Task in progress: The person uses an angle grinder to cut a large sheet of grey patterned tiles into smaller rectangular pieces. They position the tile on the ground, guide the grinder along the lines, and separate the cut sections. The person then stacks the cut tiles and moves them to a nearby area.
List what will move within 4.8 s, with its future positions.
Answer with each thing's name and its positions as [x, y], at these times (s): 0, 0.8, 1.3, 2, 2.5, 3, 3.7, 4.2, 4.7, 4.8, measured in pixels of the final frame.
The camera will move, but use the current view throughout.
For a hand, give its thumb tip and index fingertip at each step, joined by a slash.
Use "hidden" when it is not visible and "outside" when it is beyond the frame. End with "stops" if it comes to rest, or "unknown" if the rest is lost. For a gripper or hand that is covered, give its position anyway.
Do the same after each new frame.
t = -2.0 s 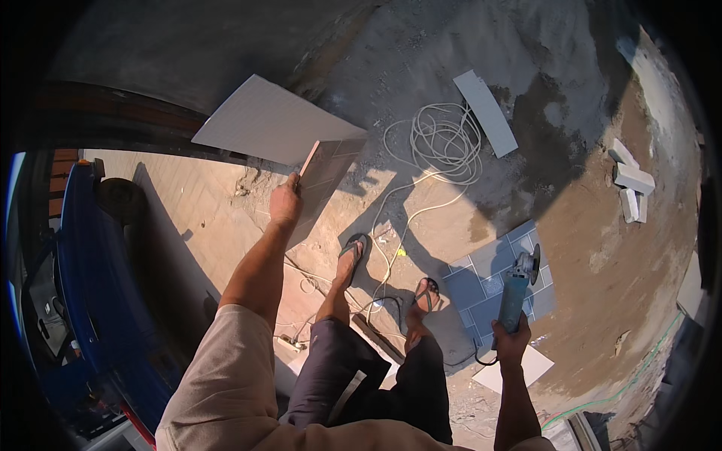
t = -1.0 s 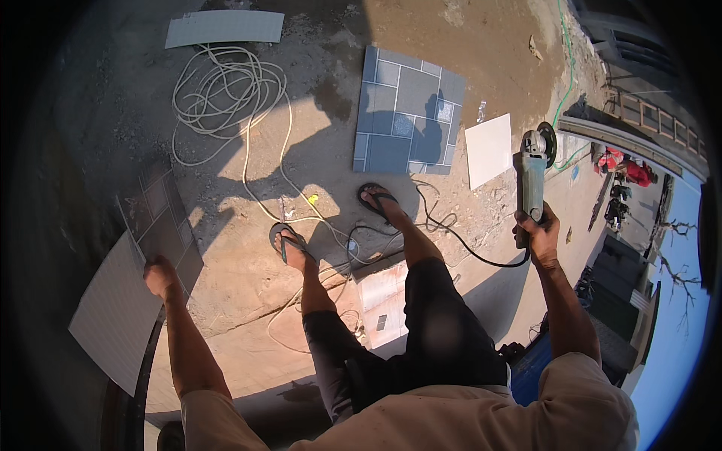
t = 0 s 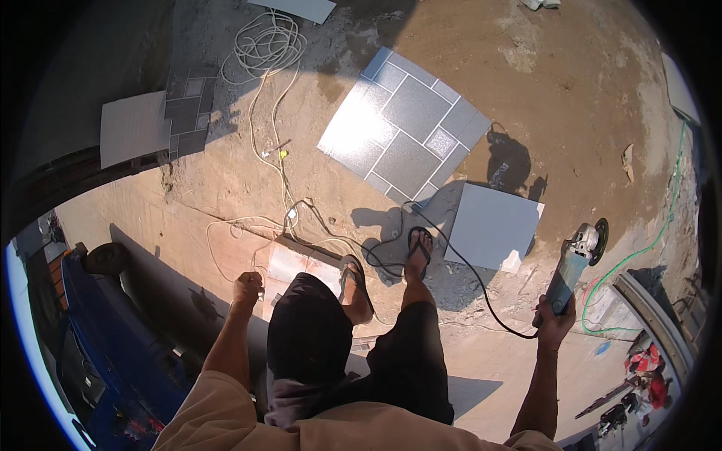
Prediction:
angle grinder: [571, 271] [534, 276] [544, 269] [540, 255] [460, 295] [388, 304] [334, 300] [313, 324] stops
large grey patterned tile: [403, 127] [396, 134] [377, 140] [268, 325] [257, 330] [288, 303] [308, 261] [308, 256] [309, 294] [309, 290]
left hand: [258, 277]/[262, 278] [375, 175]/[378, 178] [368, 156]/[367, 157] [289, 328]/[293, 322] [281, 325]/[285, 322] [317, 302]/[320, 297] [349, 272]/[354, 263] [349, 266]/[359, 255] [308, 316]/[305, 317] [309, 315]/[299, 315]
right hand: [544, 297]/[558, 284] [516, 301]/[524, 294] [529, 292]/[538, 285] [525, 281]/[533, 275] [455, 324]/[469, 315] [399, 329]/[408, 316] [347, 315]/[353, 305] [326, 331]/[330, 321] stops

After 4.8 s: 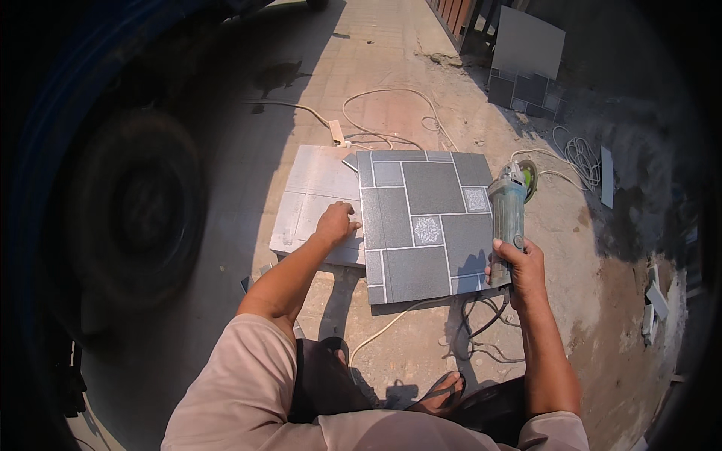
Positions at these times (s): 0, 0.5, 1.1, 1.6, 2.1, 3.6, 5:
angle grinder: [508, 216] [389, 197] [358, 170] [356, 164] [356, 165] [357, 165] [359, 182]
left hand: [357, 230]/[348, 213] [363, 255]/[354, 214] [365, 258]/[354, 222] [365, 259]/[354, 219] [366, 259]/[355, 220] [367, 262]/[356, 220] [360, 249]/[351, 223]
right hand: [494, 239]/[496, 244] [375, 224]/[386, 223] [348, 195]/[362, 192] [345, 186]/[359, 185] [347, 184]/[358, 184] [348, 184]/[358, 186] [352, 206]/[360, 206]

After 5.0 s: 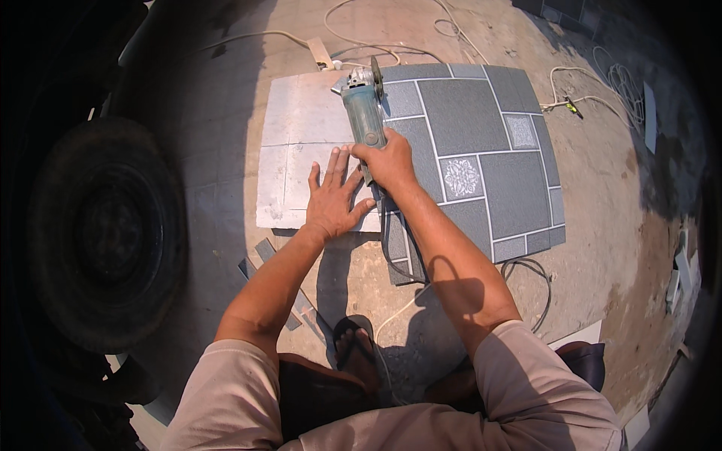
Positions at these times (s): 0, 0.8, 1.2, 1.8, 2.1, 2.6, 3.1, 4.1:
angle grinder: [363, 114] [371, 143] [375, 157] [382, 183] [385, 195] [389, 217] [394, 239] [401, 284]
left hand: [374, 202]/[359, 166] [366, 193]/[359, 163] [365, 191]/[359, 161] [361, 186]/[360, 161] [358, 185]/[359, 159] unknown
right hand: [357, 148]/[369, 146] [364, 180]/[377, 173] [366, 198]/[380, 188] [375, 225]/[389, 211] [376, 238]/[391, 221] [380, 260]/[401, 240] [385, 279]/[402, 261] [393, 325]/[416, 297]

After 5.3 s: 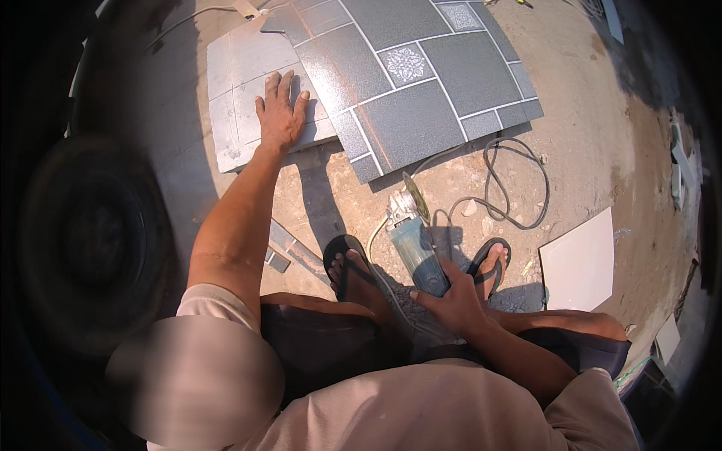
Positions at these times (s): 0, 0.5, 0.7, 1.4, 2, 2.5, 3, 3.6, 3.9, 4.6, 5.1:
angle grinder: [419, 250] [382, 87] [369, 76] [297, 31] [289, 22] [292, 22] [292, 25] [295, 27] [296, 25] [299, 31] [299, 35]
left hand: [310, 95]/[295, 72] [338, 113]/[310, 72] [340, 124]/[310, 82] [345, 139]/[306, 88] unknown
right hand: [415, 292]/[431, 260] [375, 141]/[381, 120] [362, 123]/[370, 105] [295, 59]/[309, 52] [287, 50]/[302, 44] [290, 49]/[305, 45] [291, 50]/[305, 47] [293, 53]/[306, 51] [295, 51]/[307, 50] [299, 57]/[311, 56] [299, 60]/[313, 58]

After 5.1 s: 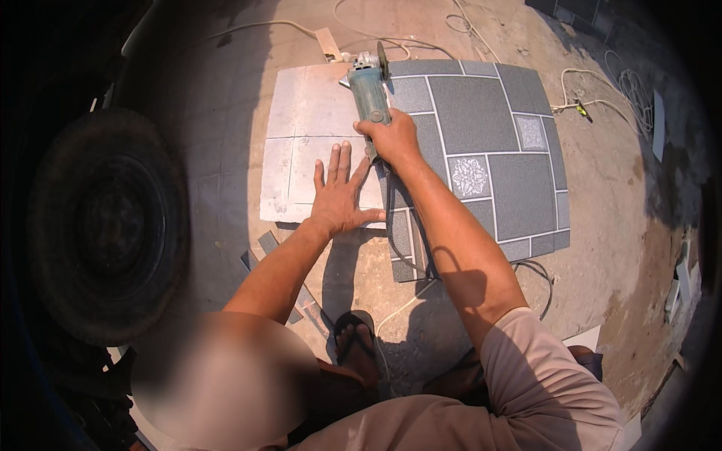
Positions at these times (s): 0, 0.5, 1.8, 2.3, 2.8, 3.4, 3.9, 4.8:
angle grinder: [369, 96] [370, 101] [373, 114] [373, 117] [377, 133] [372, 110] [379, 135] [380, 138]
right hand: [362, 126]/[375, 125] [361, 135]/[378, 133] [366, 148]/[379, 146] [366, 152]/[381, 148] [370, 173]/[383, 162] [365, 144]/[382, 140] [370, 174]/[383, 165] [373, 175]/[385, 170]

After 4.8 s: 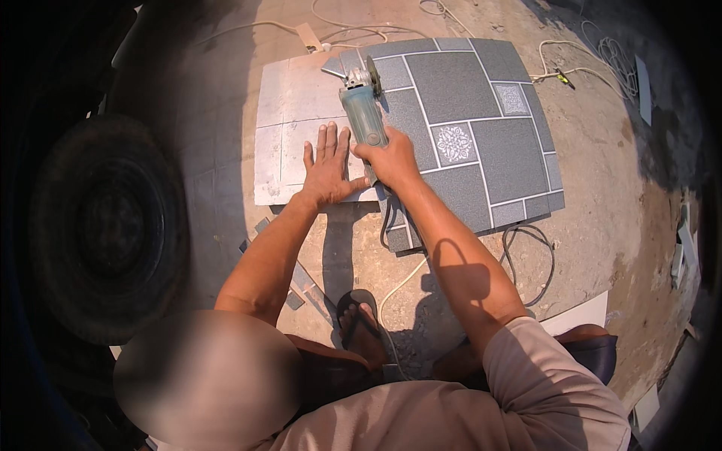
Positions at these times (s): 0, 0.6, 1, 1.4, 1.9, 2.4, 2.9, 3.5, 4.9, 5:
angle grinder: [363, 114] [362, 116] [366, 123] [369, 131] [370, 134] [372, 139] [372, 145] [376, 154] [379, 167] [381, 170]
right hand: [359, 149]/[371, 144] [359, 153]/[374, 147] [361, 159]/[374, 155] [364, 167]/[376, 158] [366, 171]/[378, 163] [367, 178]/[380, 168] [367, 184]/[383, 172] [369, 193]/[385, 182] [373, 207]/[388, 193] [373, 210]/[389, 196]

